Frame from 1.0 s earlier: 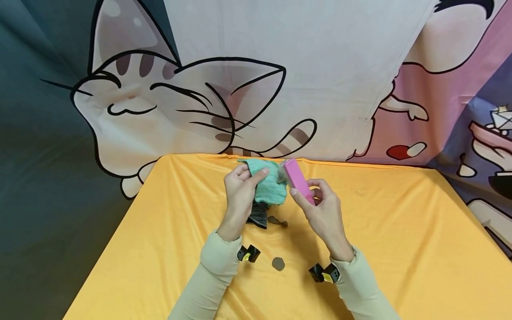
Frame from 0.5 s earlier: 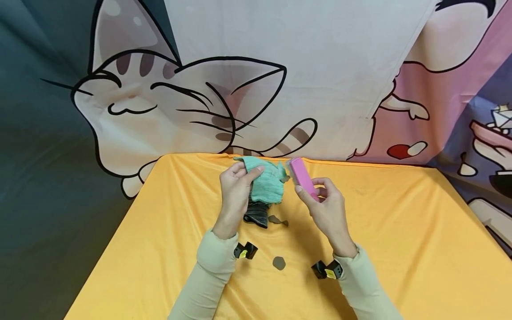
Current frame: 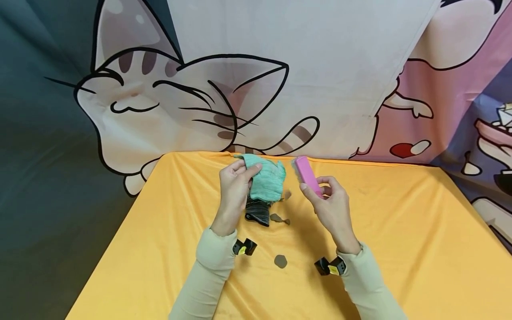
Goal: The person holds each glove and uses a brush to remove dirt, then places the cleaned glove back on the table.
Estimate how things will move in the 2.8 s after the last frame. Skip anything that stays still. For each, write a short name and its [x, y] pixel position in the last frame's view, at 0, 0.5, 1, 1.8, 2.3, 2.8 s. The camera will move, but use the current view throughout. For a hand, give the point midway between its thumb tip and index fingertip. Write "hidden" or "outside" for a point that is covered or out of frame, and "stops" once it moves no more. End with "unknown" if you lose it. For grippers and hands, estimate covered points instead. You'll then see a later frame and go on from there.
green knit glove: [266, 180] [261, 183] [242, 181] [221, 197] [227, 195] hidden
pink cleaning brush: [309, 179] [306, 181] [307, 183] [330, 195] [337, 205] [335, 207]
small brown dirt patch: [282, 191] [278, 207] stops
left hand: [259, 166] [253, 169] [228, 165] [205, 180] [211, 181] unknown
right hand: [308, 184] [305, 186] [306, 188] [331, 190] [340, 195] [340, 202]

